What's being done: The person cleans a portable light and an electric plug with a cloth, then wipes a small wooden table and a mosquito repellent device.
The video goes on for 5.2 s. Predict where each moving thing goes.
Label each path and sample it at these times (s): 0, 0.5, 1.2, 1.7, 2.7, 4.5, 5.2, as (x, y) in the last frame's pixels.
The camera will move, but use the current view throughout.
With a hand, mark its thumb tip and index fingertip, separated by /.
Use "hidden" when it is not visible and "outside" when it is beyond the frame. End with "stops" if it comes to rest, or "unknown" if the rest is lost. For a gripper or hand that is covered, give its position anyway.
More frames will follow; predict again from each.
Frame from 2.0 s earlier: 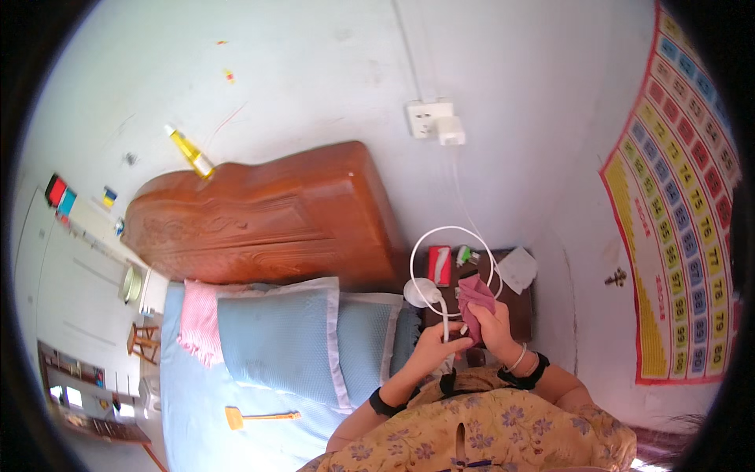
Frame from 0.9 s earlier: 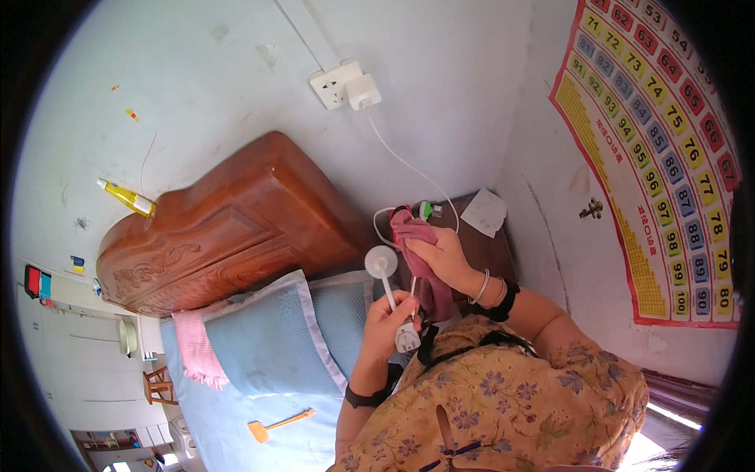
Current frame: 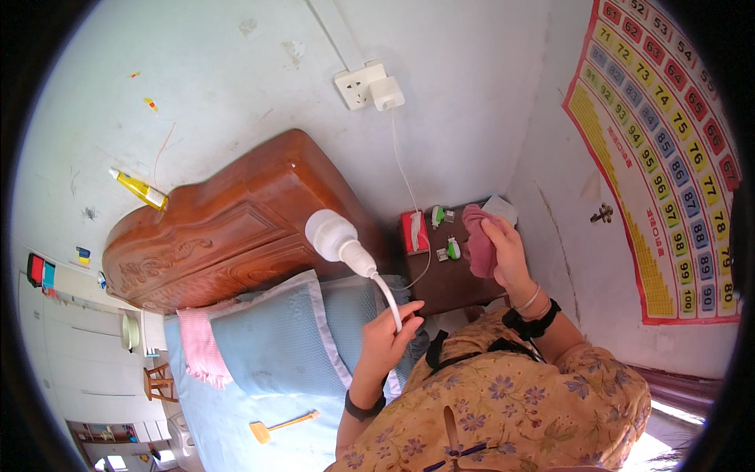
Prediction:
white gooseneck plug-in bulb lamp: (373, 274) (377, 264) (416, 255) (483, 278) (529, 397) (576, 380) (532, 376)
pink cloth with black trim: (479, 240) (447, 293) (486, 289) (543, 343) (504, 427) (541, 435) (514, 422)
left hand: (416, 320)/(417, 304) (366, 263)/(402, 235) (496, 326)/(477, 253) (504, 357)/(514, 313) (487, 420)/(503, 425) (521, 427)/(532, 432) (498, 415)/(504, 420)
right hand: (487, 221)/(478, 217) (457, 277)/(439, 263) (493, 282)/(484, 274) (558, 336)/(545, 327) (539, 448)/(563, 445) unknown

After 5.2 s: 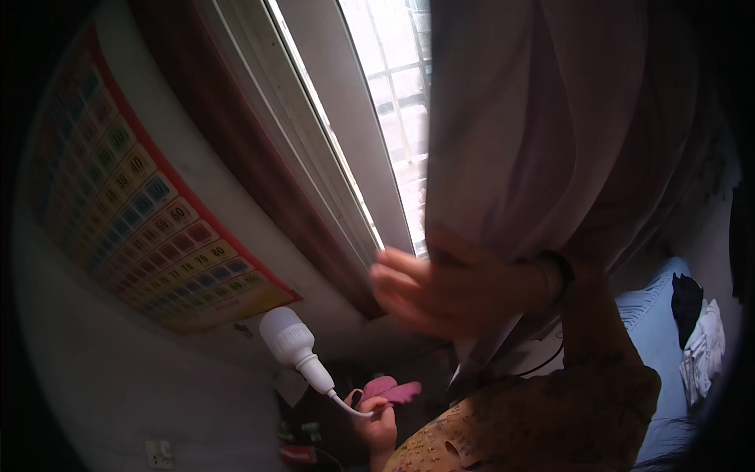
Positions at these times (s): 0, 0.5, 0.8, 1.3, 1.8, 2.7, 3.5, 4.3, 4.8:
white gooseneck plug-in bulb lamp: (328, 389) (332, 386) (333, 390) (337, 393) (332, 393) (326, 397) (333, 397) (371, 396) (377, 380)
pink cloth with black trim: (388, 392) (389, 392) (386, 394) (388, 391) (390, 397) (391, 389) (387, 386) (395, 401) (409, 410)
mauve patterned curtain: (543, 153) (481, 330) stops
sliding glass window pane: (389, 118) (417, 117) (444, 117) (460, 119) (533, 124) (569, 91) (569, 91) (569, 91) hidden
sliding window screen: hidden hidden hidden hidden (402, 162) (456, 140) (534, 120) (488, 132) hidden
left hand: (381, 408)/(379, 404) (384, 408)/(382, 405) (386, 410)/(382, 408) (389, 408)/(385, 406) (389, 414)/(384, 410) (388, 408)/(384, 405) (384, 406)/(385, 404) (397, 419)/(395, 415) (405, 422)/(402, 411)
right hand: (416, 300)/(396, 280) (392, 214)/(380, 202) (405, 218)/(397, 204) (400, 218)/(405, 211) (483, 203)/(491, 200) (414, 183)/(412, 145) (445, 170)/(454, 160) (480, 231)/(481, 217) (432, 384)/(429, 375)

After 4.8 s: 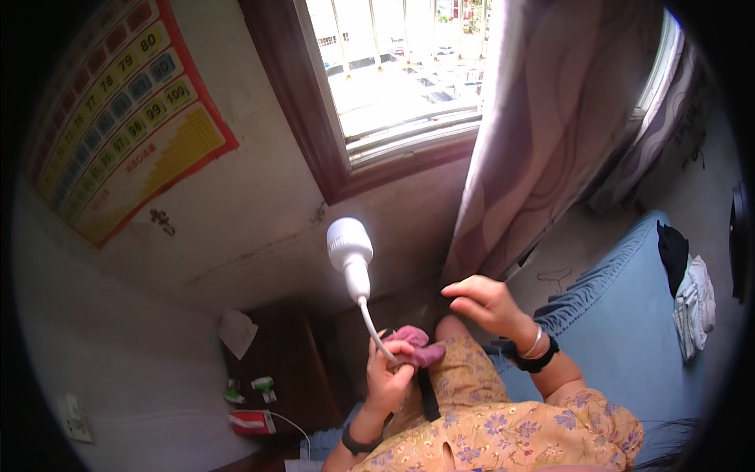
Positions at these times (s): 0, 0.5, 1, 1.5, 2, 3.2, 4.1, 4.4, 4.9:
white gooseneck plug-in bulb lamp: (362, 302) (369, 327) (408, 300) (424, 300) (434, 295) (488, 287) (485, 294) (496, 291) (475, 294)
pink cloth with black trim: (414, 347) (455, 334) (450, 338) (452, 342) (451, 347) (474, 300) (471, 328) (483, 321) (497, 323)
left hand: (408, 365)/(405, 349) (425, 379)/(407, 339) (460, 370)/(445, 336) (464, 372)/(454, 356) (471, 368)/(442, 343) (462, 359)/(451, 323) (456, 349)/(435, 298) (461, 345)/(451, 297) (440, 338)/(442, 291)
right hand: (458, 305)/(453, 290) (461, 334)/(457, 323) (463, 354)/(441, 318) (451, 345)/(446, 328) (453, 357)/(437, 346) (486, 280)/(476, 275) (474, 328)/(462, 315) (478, 329)/(468, 316) (487, 335)/(484, 320)

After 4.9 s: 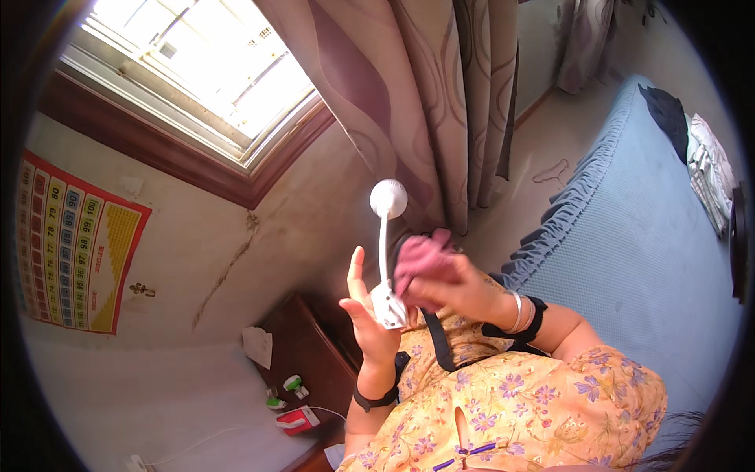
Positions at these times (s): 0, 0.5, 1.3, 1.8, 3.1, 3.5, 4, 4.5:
white gooseneck plug-in bulb lamp: (383, 242) (390, 233) (373, 237) (326, 267) (345, 259) (350, 244) (365, 243) (364, 243)
pink cloth with black trim: (423, 265) (406, 286) (433, 263) (538, 209) (504, 205) (483, 223) (397, 276) (446, 297)
left hand: (335, 305)/(360, 250) (352, 315)/(353, 251) (343, 287)/(378, 272) (305, 343)/(331, 320) (318, 320)/(350, 301) (322, 301)/(355, 281) (362, 292)/(385, 267) (350, 285)/(381, 257)
right hand: (412, 284)/(406, 267) (403, 308)/(396, 280) (429, 271)/(423, 247) (557, 185)/(557, 172) (521, 183)/(519, 170) (487, 224)/(489, 210) (395, 293)/(389, 267) (437, 311)/(418, 285)

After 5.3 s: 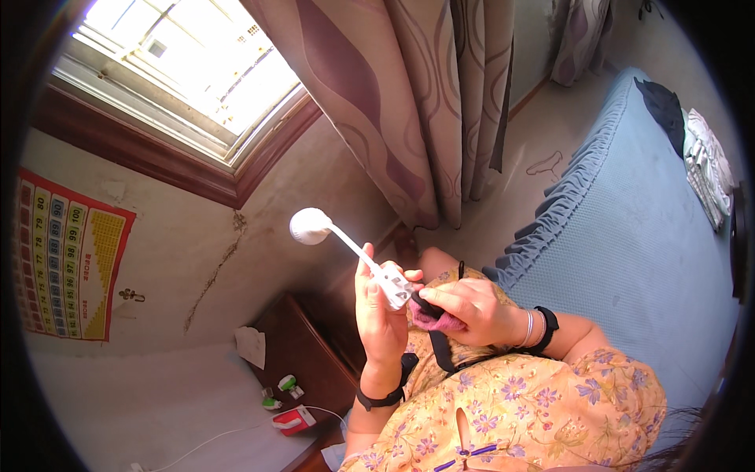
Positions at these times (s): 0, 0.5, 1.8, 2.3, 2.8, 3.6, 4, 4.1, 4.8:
white gooseneck plug-in bulb lamp: (349, 242) (300, 248) (425, 201) (382, 192) (347, 202) (327, 207) (326, 213) (319, 212) (379, 213)
pink cloth with black trim: (433, 314) (465, 276) (433, 290) (428, 282) (443, 296) (404, 303) (435, 289) (437, 291) (443, 270)
left hand: (372, 283)/(369, 249) (412, 301)/(379, 269) (437, 302)/(402, 257) (383, 276)/(398, 251) (375, 282)/(384, 253) (363, 280)/(368, 252) (361, 279)/(374, 253) (356, 279)/(367, 252) (393, 285)/(401, 263)
right hand: (431, 326)/(419, 302) (461, 272)/(453, 255) (446, 299)/(437, 292) (425, 311)/(416, 271) (429, 329)/(422, 315) (405, 329)/(394, 295) (422, 330)/(406, 318) (430, 324)/(417, 309) (432, 257)/(418, 245)

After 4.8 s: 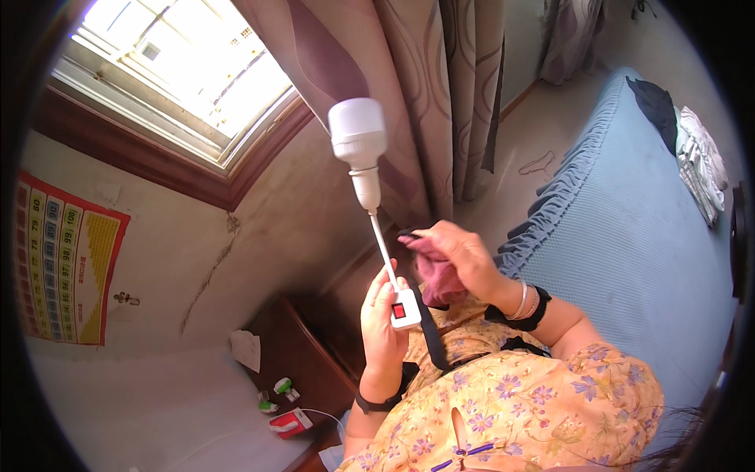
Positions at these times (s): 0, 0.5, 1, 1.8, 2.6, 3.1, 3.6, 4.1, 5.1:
white gooseneck plug-in bulb lamp: (373, 214) (418, 213) (430, 205) (448, 215) (374, 280) (374, 278) (375, 267) (399, 270) (397, 258)
pink cloth with black trim: (436, 269) (420, 249) (431, 250) (443, 258) (451, 239) (402, 277) (422, 241) (430, 251) (411, 271)
left hand: (388, 284)/(395, 262) (413, 299)/(417, 271) (426, 305)/(411, 283) (426, 319)/(410, 311) (352, 286)/(354, 262) (359, 284)/(365, 261) (368, 281)/(366, 241) (404, 285)/(396, 250) (409, 279)/(394, 258)
right hand: (426, 256)/(412, 244) (413, 236)/(407, 227) (429, 228)/(430, 215) (434, 227)/(422, 247) (451, 208)/(421, 236) (393, 292)/(380, 261) (412, 264)/(384, 237) (444, 200)/(417, 221) (400, 271)/(392, 257)

